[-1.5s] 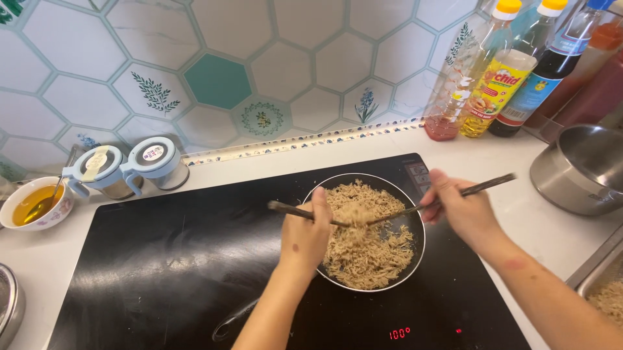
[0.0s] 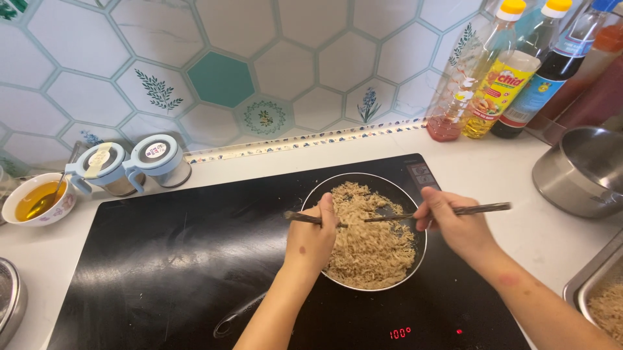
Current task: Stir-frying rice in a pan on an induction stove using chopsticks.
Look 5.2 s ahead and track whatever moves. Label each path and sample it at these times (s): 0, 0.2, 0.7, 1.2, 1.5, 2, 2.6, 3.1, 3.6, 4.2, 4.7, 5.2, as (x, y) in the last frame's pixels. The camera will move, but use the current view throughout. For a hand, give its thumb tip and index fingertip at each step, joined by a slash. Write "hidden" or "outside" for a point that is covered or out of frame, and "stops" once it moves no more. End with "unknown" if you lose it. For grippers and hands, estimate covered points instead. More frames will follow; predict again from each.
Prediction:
dark wooden chopsticks: (315, 220) (293, 212) (298, 206) (293, 211) (321, 226) (317, 224) (317, 215) (305, 214) (302, 219) (291, 215) (298, 217) (304, 218)
dark wooden chopsticks: (438, 213) (477, 205) (483, 201) (485, 200) (445, 219) (440, 217) (430, 205) (436, 203) (462, 210) (486, 206) (472, 208) (467, 205)
left hand: (327, 195)/(329, 227) (306, 192)/(307, 227) (312, 188)/(312, 222) (306, 187)/(311, 223) (333, 202)/(339, 237) (328, 199)/(333, 230) (328, 188)/(332, 218) (321, 187)/(326, 220) (318, 192)/(326, 225) (306, 190)/(310, 230) (314, 193)/(319, 230) (322, 193)/(326, 233)
right hand: (429, 193)/(420, 216) (468, 177)/(461, 209) (474, 170)/(465, 206) (482, 166)/(469, 203) (438, 194)/(428, 223) (428, 197)/(420, 219) (423, 187)/(415, 205) (433, 184)/(423, 205) (460, 184)/(445, 211) (481, 173)/(467, 210) (473, 173)/(461, 209) (470, 173)/(456, 206)

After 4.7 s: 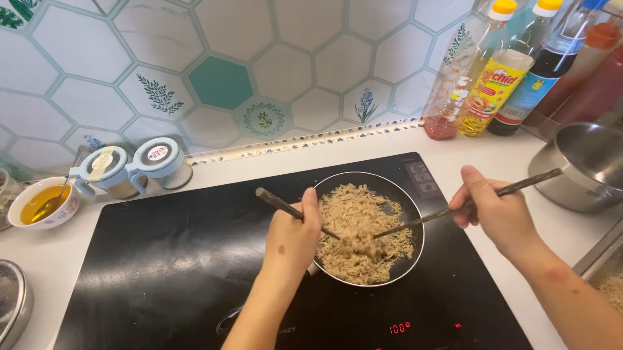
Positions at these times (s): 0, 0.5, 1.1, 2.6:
dark wooden chopsticks: (298, 215) (304, 215) (303, 213) (315, 219)
dark wooden chopsticks: (467, 204) (463, 202) (469, 200) (440, 212)
right hand: (468, 170)/(457, 206) (465, 170)/(453, 203) (467, 166)/(457, 202) (433, 191)/(422, 213)

